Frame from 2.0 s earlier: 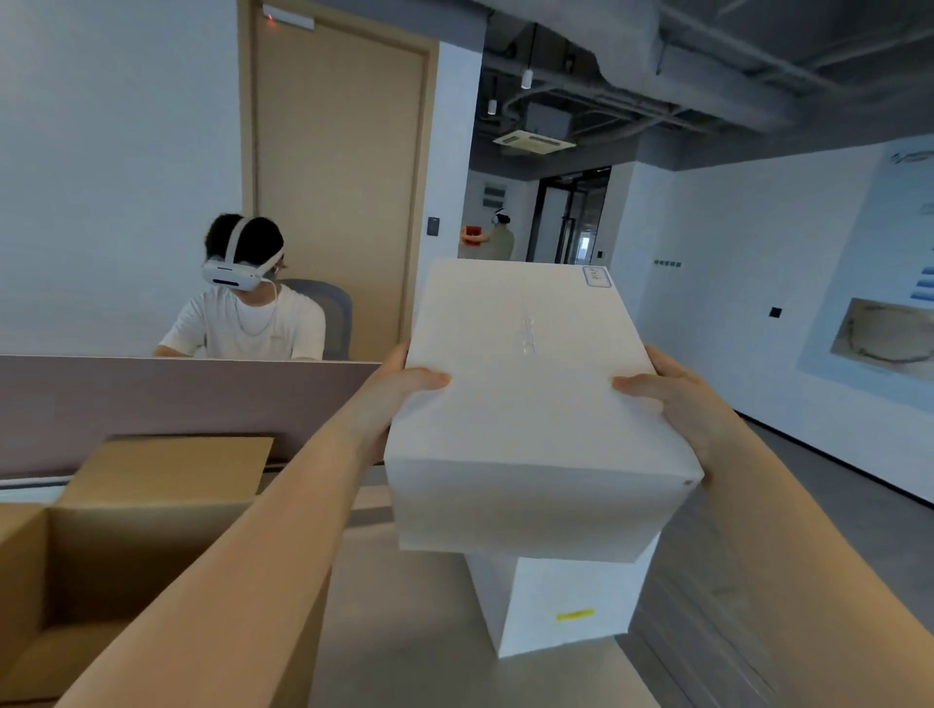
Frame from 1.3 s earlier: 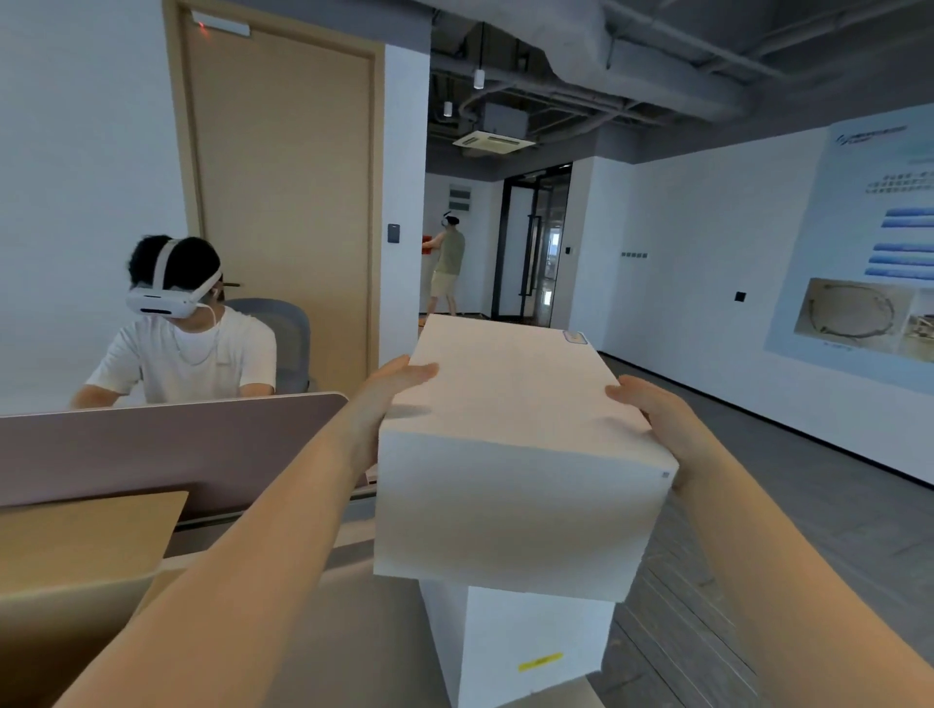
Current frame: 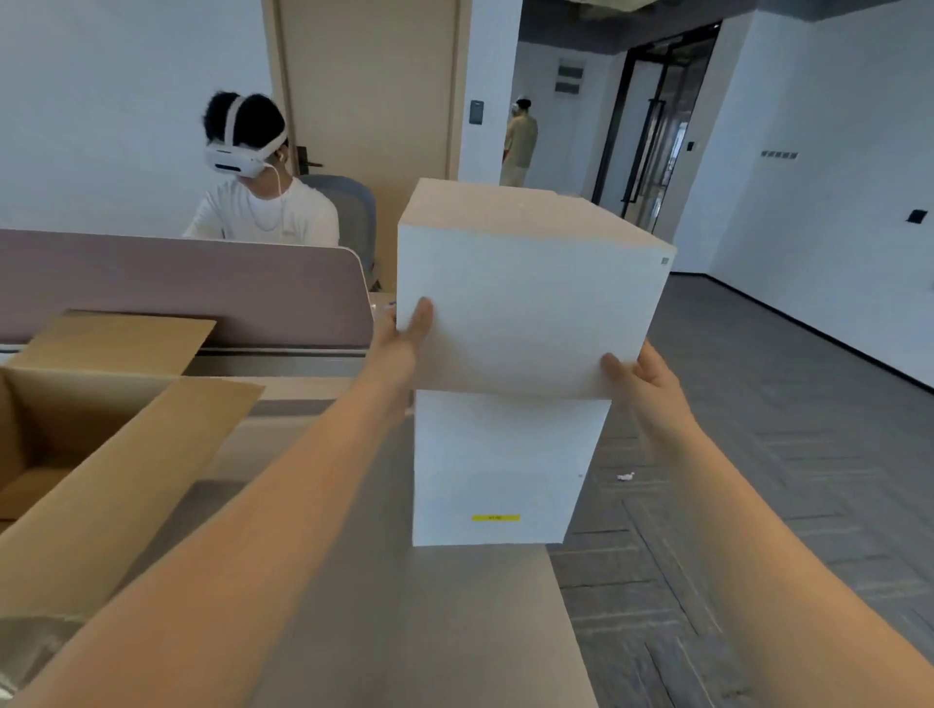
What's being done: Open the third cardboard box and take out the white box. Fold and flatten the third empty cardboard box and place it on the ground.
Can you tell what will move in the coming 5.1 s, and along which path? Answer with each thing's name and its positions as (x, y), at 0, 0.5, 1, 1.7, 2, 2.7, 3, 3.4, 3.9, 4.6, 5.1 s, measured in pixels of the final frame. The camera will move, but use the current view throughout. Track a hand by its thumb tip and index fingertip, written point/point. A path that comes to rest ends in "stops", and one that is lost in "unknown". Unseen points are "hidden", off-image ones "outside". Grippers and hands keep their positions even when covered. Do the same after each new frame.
white product box: (525, 292) (530, 283) (532, 284) (298, 315) stops
brown cardboard box: (88, 474) (88, 474) (88, 474) (88, 474) (88, 474) (88, 474) (21, 500) (53, 492) (36, 498) outside (36, 491)
left hand: (427, 300)/(427, 300) (443, 275)/(407, 302) (438, 375)/(417, 354) outside outside outside outside outside outside outside outside
right hand: (591, 341)/(596, 323) (602, 340)/(592, 349) (577, 386)/(603, 368) outside/(46, 535) outside outside outside outside outside outside outside

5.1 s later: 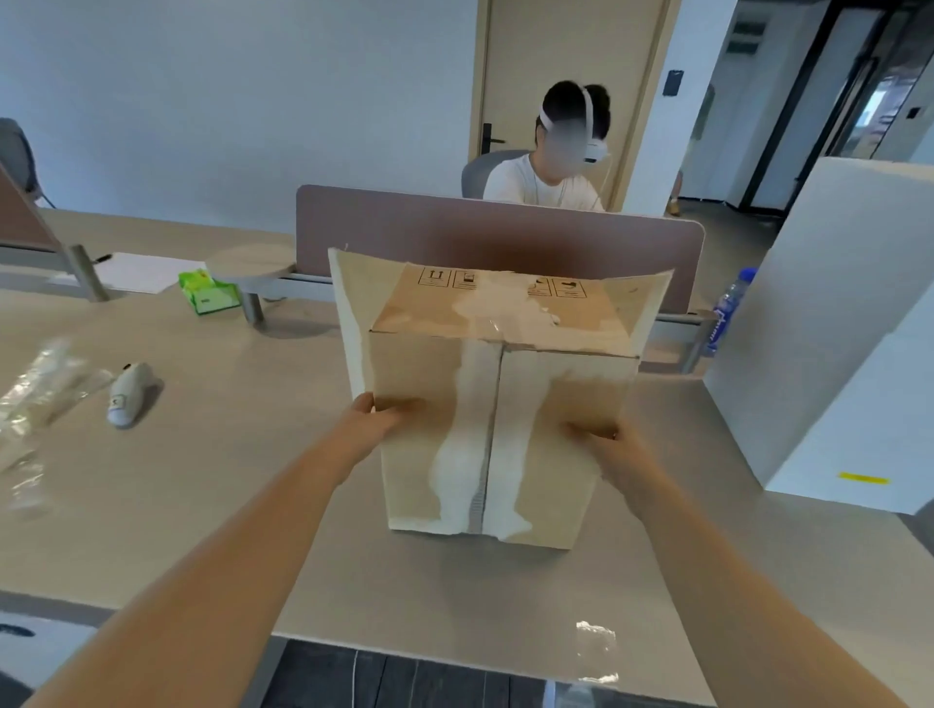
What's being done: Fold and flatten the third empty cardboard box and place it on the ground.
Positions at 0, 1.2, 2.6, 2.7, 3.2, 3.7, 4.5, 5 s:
brown cardboard box: (496, 394) (475, 445) (436, 414) (436, 414) (436, 414) (467, 432) (498, 423) (508, 436)
small blue box cutter: hidden hidden (799, 661) (801, 664) (738, 521) (592, 424) (678, 434) (678, 436)
left hand: (420, 398)/(403, 392) (445, 383)/(406, 350) (699, 620)/(678, 589) (693, 617)/(672, 587) (672, 518)/(664, 469) (488, 457)/(504, 396) (629, 417)/(592, 382) (641, 408)/(636, 375)
right hand: (555, 429)/(570, 416) (504, 381)/(544, 366) (794, 661)/(813, 668) (791, 658)/(810, 665) (722, 529)/(734, 533) (587, 421)/(590, 423) (667, 427)/(663, 426) (676, 421)/(672, 421)

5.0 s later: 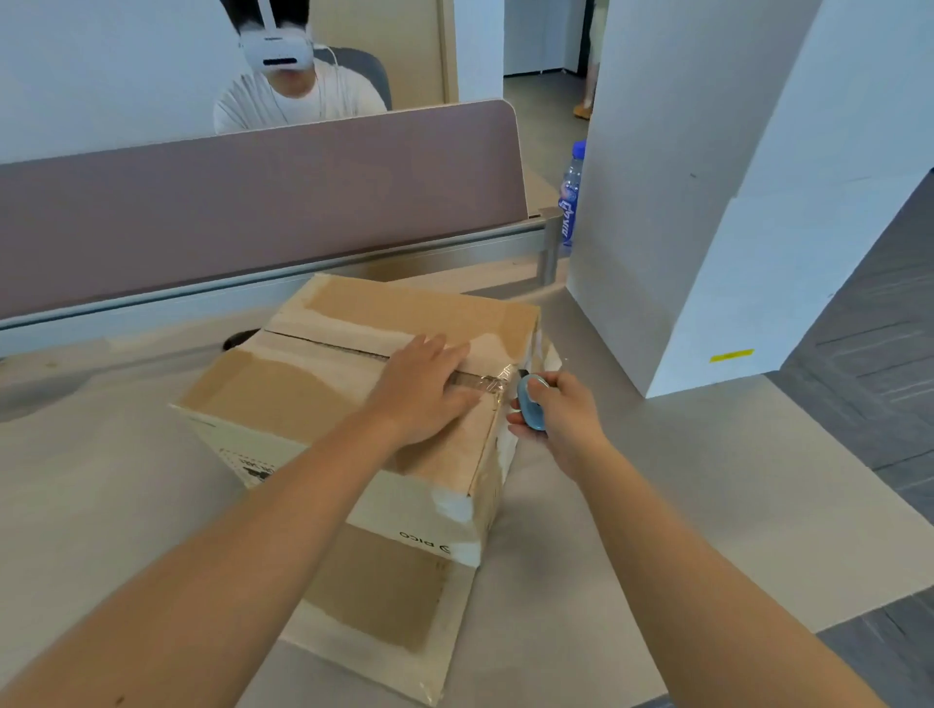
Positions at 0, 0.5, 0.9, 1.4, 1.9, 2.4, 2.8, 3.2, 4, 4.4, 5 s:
brown cardboard box: (372, 431) (372, 425) (371, 423) (366, 423) (365, 419) (374, 422) (374, 422) (396, 427) (481, 431) stops
small blue box cutter: (533, 401) (530, 392) (528, 401) (526, 410) (524, 420) (526, 422) (532, 432) (499, 361) (308, 324) (302, 332) (291, 336)
left hand: (481, 383)/(469, 334) (480, 388)/(486, 346) (482, 387)/(487, 346) (483, 387)/(486, 349) (485, 389)/(486, 352) (485, 389)/(490, 357) (477, 379)/(487, 354) (391, 356)/(380, 328) (278, 379)/(282, 354) (284, 365)/(295, 313) (283, 369)/(290, 318)
right hand: (528, 380)/(523, 383) (532, 371)/(524, 371) (528, 381)/(517, 377) (524, 389)/(511, 394) (518, 400)/(507, 405) (523, 397)/(508, 407) (531, 404)/(518, 422) (485, 339)/(490, 335) (292, 326)/(294, 318) (291, 333)/(288, 320) (279, 337)/(274, 332)

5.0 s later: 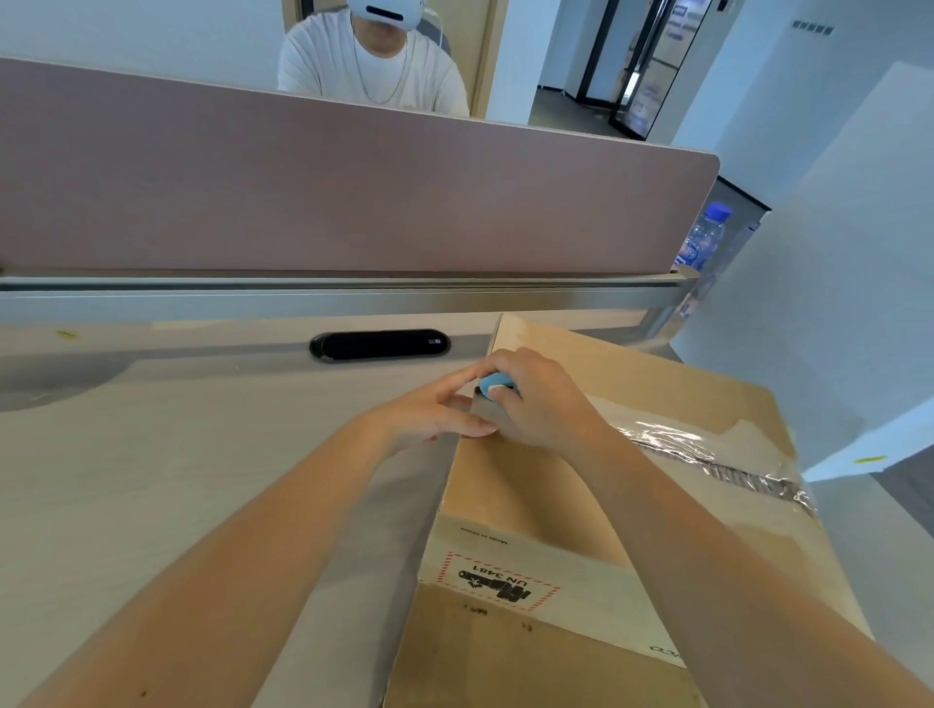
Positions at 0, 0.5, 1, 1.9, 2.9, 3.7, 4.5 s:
brown cardboard box: (613, 504) (612, 503) (613, 507) (618, 512) (564, 491) stops
small blue box cutter: (498, 385) (505, 383) (514, 395) (588, 405) (577, 410) (658, 428) (710, 433)
left hand: (494, 428)/(504, 365) (493, 430)/(502, 363) (494, 430)/(494, 359) (576, 462)/(554, 357) (562, 459)/(518, 367) (599, 478)/(546, 385) (649, 475)/(618, 379)
right hand: (486, 385)/(470, 374) (492, 383)/(480, 368) (498, 392)/(495, 382) (581, 409)/(570, 390) (578, 411)/(563, 395) (668, 432)/(646, 415) (723, 435)/(697, 421)

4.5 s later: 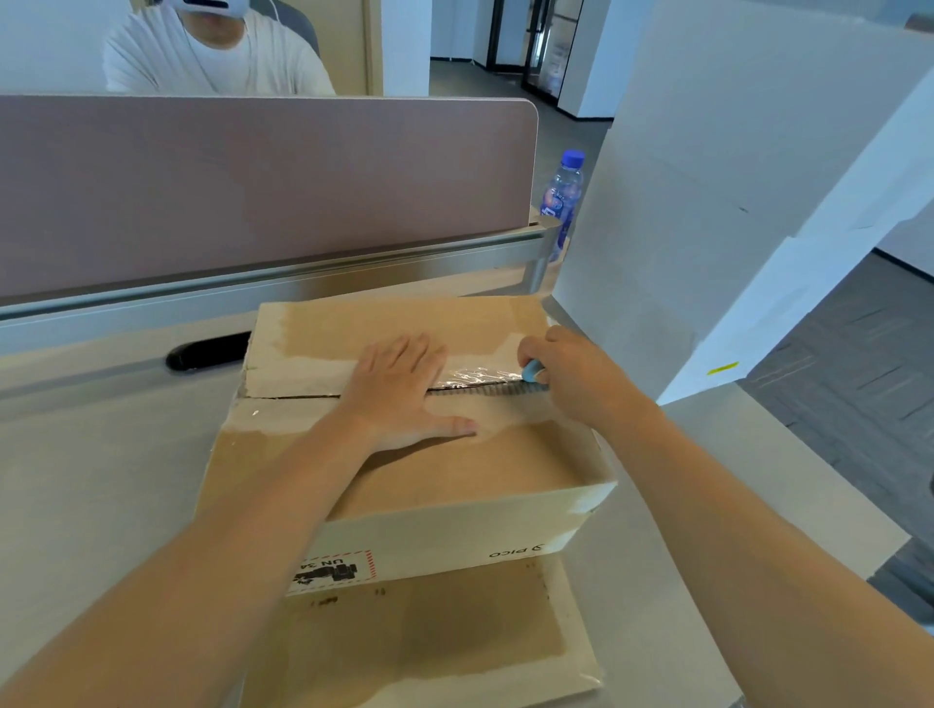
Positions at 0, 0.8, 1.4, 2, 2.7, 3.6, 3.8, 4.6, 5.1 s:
brown cardboard box: (409, 453) (364, 456) (369, 456) (362, 472) (339, 519) (398, 503) (399, 499) (353, 465) (345, 457)
small blue box cutter: (533, 371) (518, 370) (561, 348) (457, 383) (373, 465) (525, 456) (504, 467) (537, 347) (538, 425)
left hand: (475, 421)/(449, 335) (496, 418)/(467, 333) (494, 411)/(454, 335) (341, 422)/(312, 353) (285, 501)/(222, 436) (429, 488)/(343, 478) (426, 538)/(364, 433) (500, 424)/(443, 383) (482, 402)/(471, 343)
right hand: (542, 370)/(521, 361) (530, 367)/(509, 355) (546, 347)/(556, 339) (445, 374)/(461, 375) (361, 453)/(376, 451) (510, 441)/(514, 435) (497, 456)/(494, 440) (525, 342)/(529, 332) (535, 407)/(539, 409)

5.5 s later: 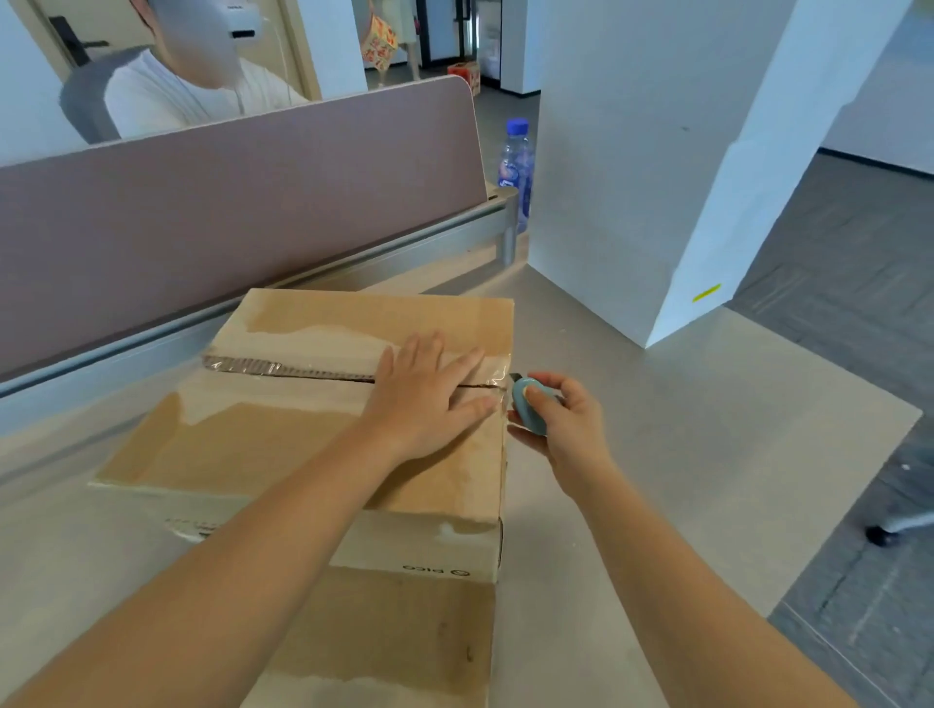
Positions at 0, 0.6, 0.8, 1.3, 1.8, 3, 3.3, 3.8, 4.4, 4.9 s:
small blue box cutter: (533, 404) (531, 397) (527, 400) (528, 411) (530, 425) (525, 415) (526, 410) (528, 421) (535, 434) (641, 395)
left hand: (492, 393)/(482, 338) (498, 393)/(496, 345) (497, 393)/(496, 344) (496, 393)/(495, 344) (492, 389)/(493, 342) (493, 390)/(495, 342) (492, 390)/(494, 344) (491, 389)/(493, 344) (484, 388)/(494, 345) (556, 367)/(533, 345)
right hand: (524, 384)/(524, 377) (526, 376)/(519, 370) (524, 378)/(515, 373) (518, 390)/(509, 386) (524, 403)/(515, 398) (521, 391)/(510, 389) (518, 385)/(506, 390) (518, 396)/(502, 401) (524, 408)/(511, 414) (629, 389)/(629, 385)

